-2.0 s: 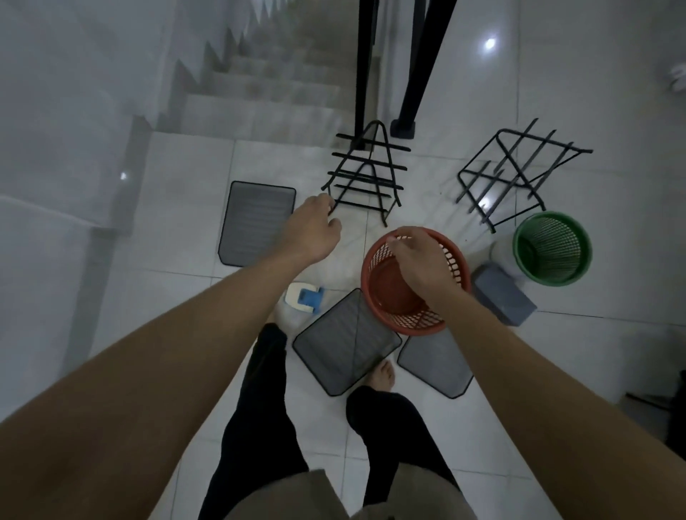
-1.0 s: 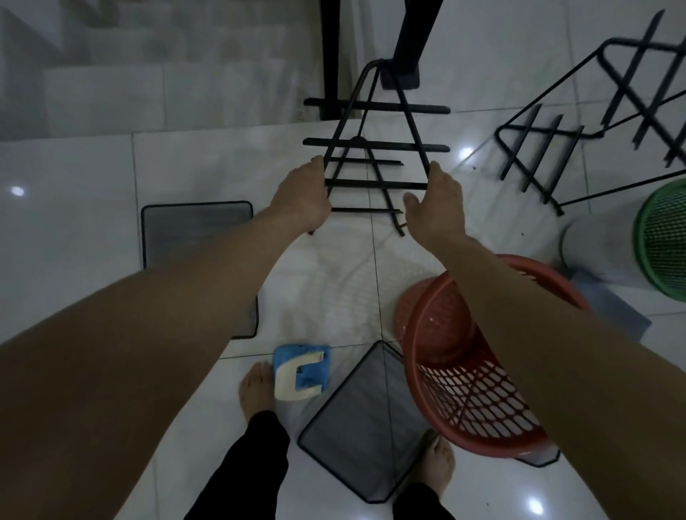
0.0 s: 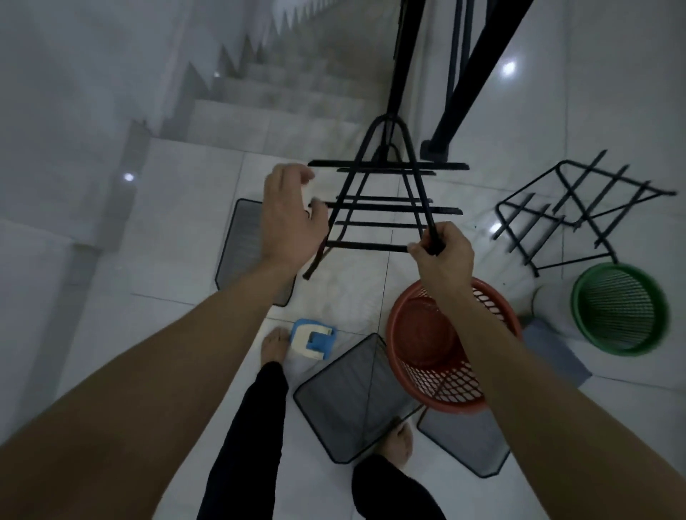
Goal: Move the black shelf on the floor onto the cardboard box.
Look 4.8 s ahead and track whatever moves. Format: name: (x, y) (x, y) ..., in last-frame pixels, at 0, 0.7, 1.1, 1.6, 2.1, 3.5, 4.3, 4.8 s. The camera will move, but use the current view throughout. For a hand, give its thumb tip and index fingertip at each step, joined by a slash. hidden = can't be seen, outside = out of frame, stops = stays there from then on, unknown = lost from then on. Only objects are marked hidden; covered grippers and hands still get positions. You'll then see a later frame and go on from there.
black wire shelf frame: (383, 193) (334, 409) outside hidden hidden hidden outside outside
left hand: (314, 202)/(312, 180) (277, 456)/(261, 423) outside unknown
right hand: (414, 242)/(423, 238) (432, 489)/(438, 470) outside unknown

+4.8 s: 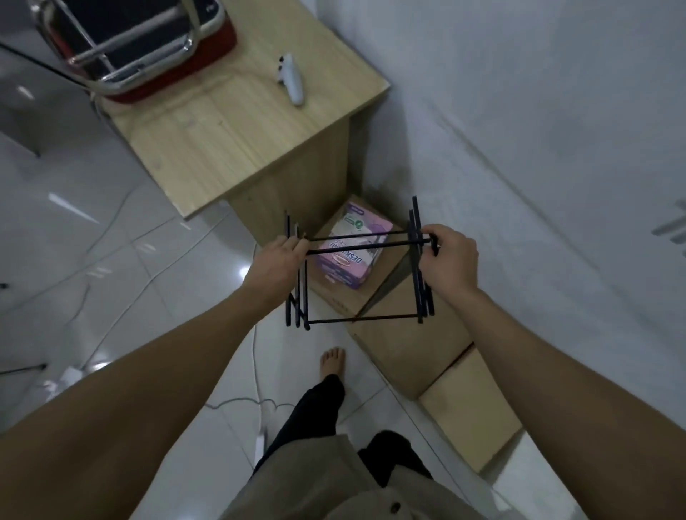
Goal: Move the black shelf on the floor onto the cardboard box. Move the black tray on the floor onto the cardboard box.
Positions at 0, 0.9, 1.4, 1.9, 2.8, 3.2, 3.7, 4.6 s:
black wire shelf frame: (359, 273) (356, 235) (355, 237) (357, 236) (357, 240) (357, 240) (357, 240) hidden
left hand: (288, 264)/(302, 252) (326, 244)/(324, 232) (330, 238)/(325, 234) (339, 245)/(333, 230) (347, 272)/(351, 245) (409, 309)/(423, 287) (509, 482)/(543, 466) outside
right hand: (432, 249)/(423, 230) (363, 214)/(371, 196) (365, 201)/(366, 196) (368, 201)/(368, 198) (374, 266)/(378, 237) (435, 324)/(450, 302) outside outside

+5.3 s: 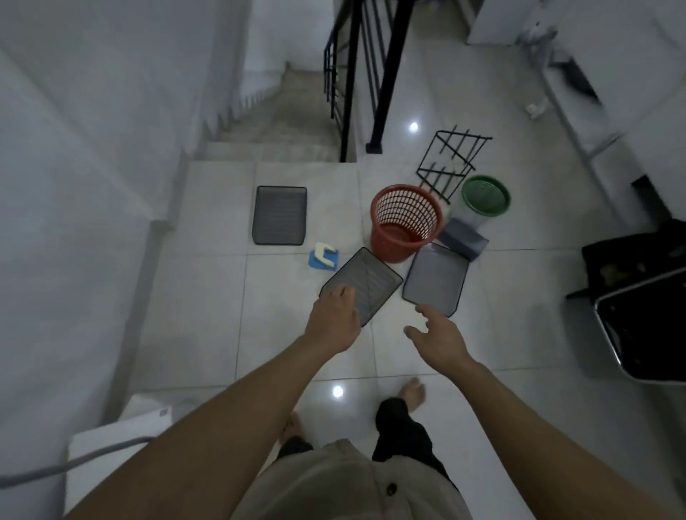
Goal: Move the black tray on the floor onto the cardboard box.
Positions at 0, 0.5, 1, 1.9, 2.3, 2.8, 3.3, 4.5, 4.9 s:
black mesh tray: (435, 279) (435, 279) (435, 279) (435, 279) (435, 279) (435, 279) (441, 276) (473, 213) (445, 208)
left hand: (353, 307)/(351, 295) (465, 248)/(458, 237) (489, 192)/(481, 184) (480, 155)/(471, 151) (470, 212)/(465, 212) (429, 271)/(417, 263) (423, 268)/(414, 262) (438, 206)/(434, 195) (414, 222)/(408, 205)
right hand: (406, 327)/(417, 308) (510, 272)/(513, 259) (524, 219)/(526, 211) (512, 168)/(509, 166) (488, 216)/(486, 217) (456, 265)/(459, 263) (461, 276)/(467, 268) (523, 211)/(524, 188) (497, 193)/(487, 169)

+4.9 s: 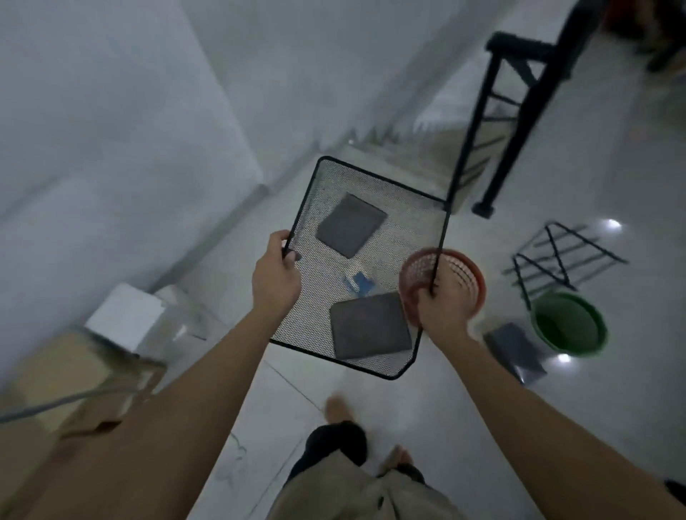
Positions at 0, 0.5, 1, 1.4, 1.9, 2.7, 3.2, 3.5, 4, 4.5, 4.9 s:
black mesh tray: (361, 268) (150, 296) (28, 367) (14, 369) (77, 319) (125, 315) stops
left hand: (289, 253)/(293, 236) (20, 334)/(13, 313) outside outside (7, 355)/(12, 347) (95, 334)/(88, 338) (57, 323)/(55, 322) (37, 331)/(38, 324) (91, 317)/(98, 302) (214, 317)/(220, 301) (284, 314)/(287, 302)
right hand: (427, 287)/(435, 258) (209, 283)/(181, 259) (39, 332)/(18, 313) (12, 331)/outside (72, 287)/(70, 274) (122, 299)/(120, 290) (86, 304)/(91, 297) (76, 312)/(81, 302) (139, 324)/(151, 312) (261, 339)/(276, 329) (324, 335)/(331, 330)

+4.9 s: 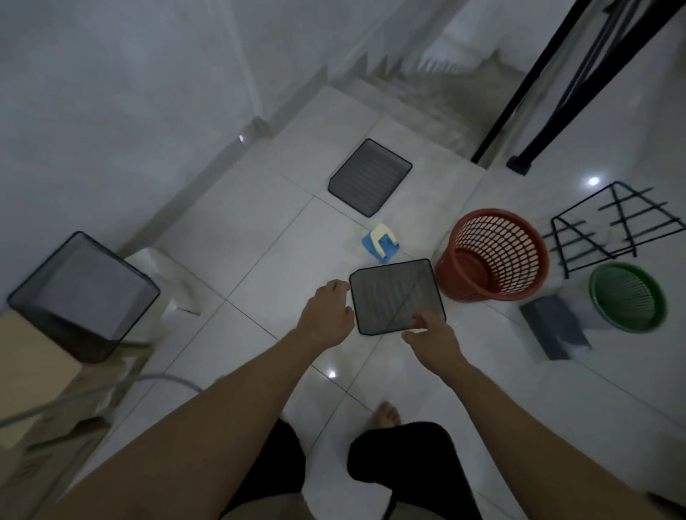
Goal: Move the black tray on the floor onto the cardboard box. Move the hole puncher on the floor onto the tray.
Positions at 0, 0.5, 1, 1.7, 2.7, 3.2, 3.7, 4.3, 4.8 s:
black mesh tray: (397, 296) (397, 296) (401, 295) (360, 251) (60, 315) outside (24, 381) (20, 364) (20, 364)
left hand: (348, 305)/(347, 285) (349, 300)/(352, 288) (361, 294)/(365, 277) (315, 262)/(323, 247) (23, 385)/(12, 375) outside outside (121, 310)/(121, 303) (279, 266)/(277, 266)
right hand: (406, 332)/(411, 323) (380, 330)/(382, 322) (391, 329)/(394, 324) (384, 294)/(387, 280) (143, 310)/(118, 298) (55, 381)/(42, 359) (62, 393)/(54, 372) (191, 303)/(191, 289) (310, 271)/(314, 268)

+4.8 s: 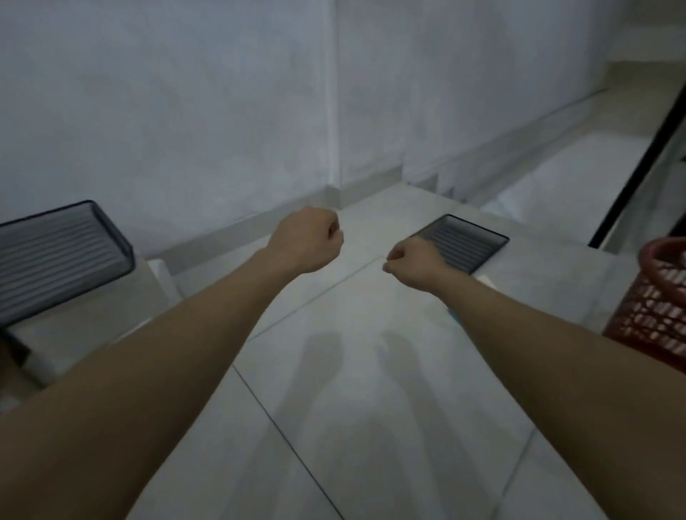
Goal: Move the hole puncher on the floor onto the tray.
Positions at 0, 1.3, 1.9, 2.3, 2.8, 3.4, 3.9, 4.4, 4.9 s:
blue and cream hole puncher: (485, 283) (489, 298) (478, 307) (461, 265) (342, 207) (97, 220) (42, 248) (54, 253) (50, 258)
left hand: (336, 228)/(331, 235) (474, 279)/(469, 272) (474, 290)/(474, 289) (446, 254)/(448, 254) (313, 209)/(309, 216) (18, 226)/(9, 217) outside (26, 281)/outside (80, 224)/(79, 218)
right hand: (385, 267)/(390, 269) (488, 318)/(495, 307) (485, 324)/(485, 322) (476, 279)/(479, 282) (365, 224)/(376, 226) (96, 234)/(109, 233) (17, 254)/(29, 252) (39, 257)/(36, 234) (154, 225)/(145, 207)

